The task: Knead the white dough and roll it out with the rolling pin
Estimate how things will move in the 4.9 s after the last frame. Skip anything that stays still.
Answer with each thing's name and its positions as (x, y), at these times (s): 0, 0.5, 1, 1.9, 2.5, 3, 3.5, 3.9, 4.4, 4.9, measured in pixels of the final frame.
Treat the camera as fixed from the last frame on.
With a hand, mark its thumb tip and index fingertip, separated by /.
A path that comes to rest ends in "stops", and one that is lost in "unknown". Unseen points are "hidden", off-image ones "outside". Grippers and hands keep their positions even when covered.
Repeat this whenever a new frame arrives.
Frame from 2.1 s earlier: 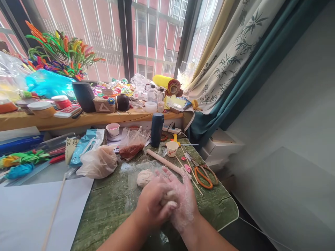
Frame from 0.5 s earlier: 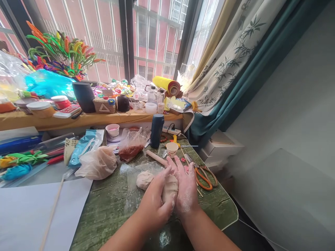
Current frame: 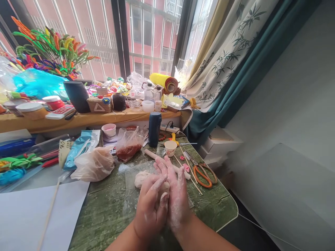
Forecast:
white dough lump: (164, 190) (158, 187) (166, 200) (166, 193) (158, 188) (162, 184) (167, 180) (158, 184) (164, 190) (157, 186)
left hand: (166, 195)/(167, 176) (156, 188)/(160, 173) (165, 205)/(169, 187) (165, 195)/(167, 180) (150, 185)/(158, 175) (180, 208)/(170, 171) (152, 179)/(162, 163) (163, 180)/(163, 171) (173, 198)/(166, 165) (176, 201)/(169, 170)
right hand: (183, 166)/(165, 156) (191, 163)/(167, 157) (184, 161)/(164, 154) (187, 157)/(163, 152) (184, 152)/(173, 145) unknown

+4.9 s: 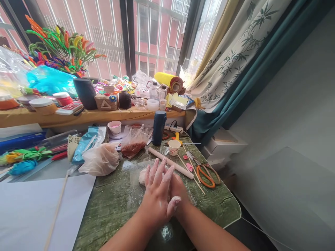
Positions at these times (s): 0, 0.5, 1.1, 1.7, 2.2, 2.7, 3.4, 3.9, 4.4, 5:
white dough lump: (162, 182) (155, 177) (168, 176) (177, 176) (168, 184) (179, 179) (182, 176) (173, 183) (159, 171) (160, 175)
white dough ball: (143, 177) (143, 177) (143, 177) (153, 177) (145, 183) (174, 201) (148, 180) (141, 173) stops
left hand: (180, 198)/(174, 167) (147, 178)/(158, 166) (167, 185)/(166, 193) (154, 183)/(156, 174) (147, 189)/(151, 177) (170, 207)/(175, 180) (151, 180)/(151, 164) (177, 182)/(174, 166) (167, 172)/(162, 163) (164, 175)/(165, 169)
right hand: (165, 169)/(161, 174) (180, 176)/(165, 159) (164, 172)/(155, 172) (181, 166)/(173, 170) (173, 174)/(165, 177) (184, 169)/(176, 170) (190, 166)/(181, 167) (189, 171)/(171, 166) (188, 160)/(177, 153) (172, 171)/(161, 172)

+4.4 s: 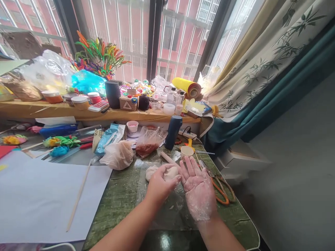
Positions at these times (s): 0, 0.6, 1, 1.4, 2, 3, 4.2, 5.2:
white dough lump: (171, 174) (173, 179) (187, 194) (182, 184) (176, 185) (185, 191) (168, 189) (187, 189)
left hand: (180, 177)/(175, 168) (176, 179)/(178, 174) (187, 189)/(191, 178) (180, 182)/(182, 168) (181, 182)/(181, 171) (187, 192)/(187, 177) (171, 165)/(171, 178) (197, 212)/(189, 177)
right hand: (204, 169)/(192, 160) (185, 177)/(174, 176) (193, 182)/(181, 178) (185, 173)/(178, 173) (176, 179)/(176, 181) (191, 168)/(180, 175) (187, 178)/(182, 175) (189, 176)/(183, 177)

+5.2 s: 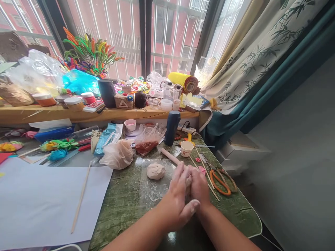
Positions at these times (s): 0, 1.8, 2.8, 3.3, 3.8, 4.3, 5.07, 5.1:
white dough lump: (188, 183) (179, 179) (175, 193) (171, 189) (172, 183) stops
white dough ball: (155, 171) (159, 169) (151, 195) (150, 170) (160, 213) (155, 178) (143, 157) (143, 156)
left hand: (198, 205)/(189, 171) (162, 160)/(161, 153) (150, 205)/(156, 186) (151, 174)/(150, 164) (158, 222)/(161, 202) (157, 181)/(155, 170) unknown
right hand: (190, 170)/(183, 172) (177, 177)/(177, 179) (171, 198)/(168, 193) (168, 193)/(166, 186) (171, 187)/(168, 181) (171, 187)/(169, 181) (172, 188)/(170, 179) (173, 188)/(170, 178)

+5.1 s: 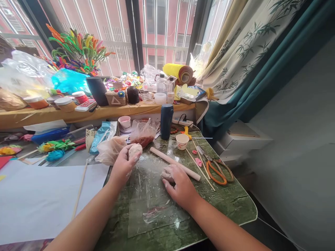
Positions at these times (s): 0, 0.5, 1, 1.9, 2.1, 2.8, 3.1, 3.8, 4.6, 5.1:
white dough lump: (167, 175) (148, 164) (134, 181) (146, 207) (158, 184) (170, 174) (165, 174) (156, 180) (159, 180) (180, 164)
white dough ball: (135, 152) (135, 152) (138, 154) (144, 157) (141, 156) (136, 154) stops
wooden rolling pin: (175, 164) (175, 164) (175, 164) (175, 164) (175, 164) (175, 164) (175, 164) (166, 166) (172, 164) (172, 164)
left hand: (143, 154)/(139, 147) (137, 150)/(138, 148) unknown
right hand: (167, 181)/(164, 172) (147, 176)/(145, 164) (134, 183)/(138, 180) (145, 214)/(142, 202) (154, 185)/(153, 179) (182, 159)/(167, 161) (182, 166)/(170, 163) (182, 176)/(176, 170) (153, 184)/(164, 183) (176, 158)/(177, 171)

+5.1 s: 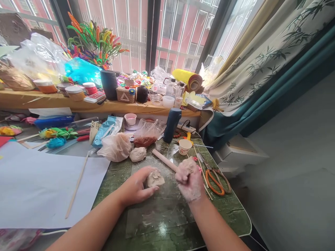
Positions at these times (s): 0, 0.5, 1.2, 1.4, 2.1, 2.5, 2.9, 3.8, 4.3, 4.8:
white dough lump: (186, 169) (179, 178) (170, 189) (165, 180) (167, 183) (166, 178) hidden hidden (159, 187) (158, 186)
left hand: (157, 188)/(160, 172) (144, 148)/(140, 138) (168, 195)/(173, 180) (166, 183)/(168, 179) (164, 184)/(165, 167) (163, 182)/(164, 165) (154, 165)/(157, 164) (137, 156)/(146, 159) (140, 157)/(144, 164) (145, 155)/(147, 162)
right hand: (182, 162)/(181, 175) (164, 181)/(161, 178) (180, 172)/(179, 163) (182, 176)/(179, 169) (172, 164)/(168, 174) (171, 161)/(170, 178) (173, 165)/(173, 159) (145, 173)/(147, 158) (152, 164)/(150, 163) (144, 189)/(152, 187)

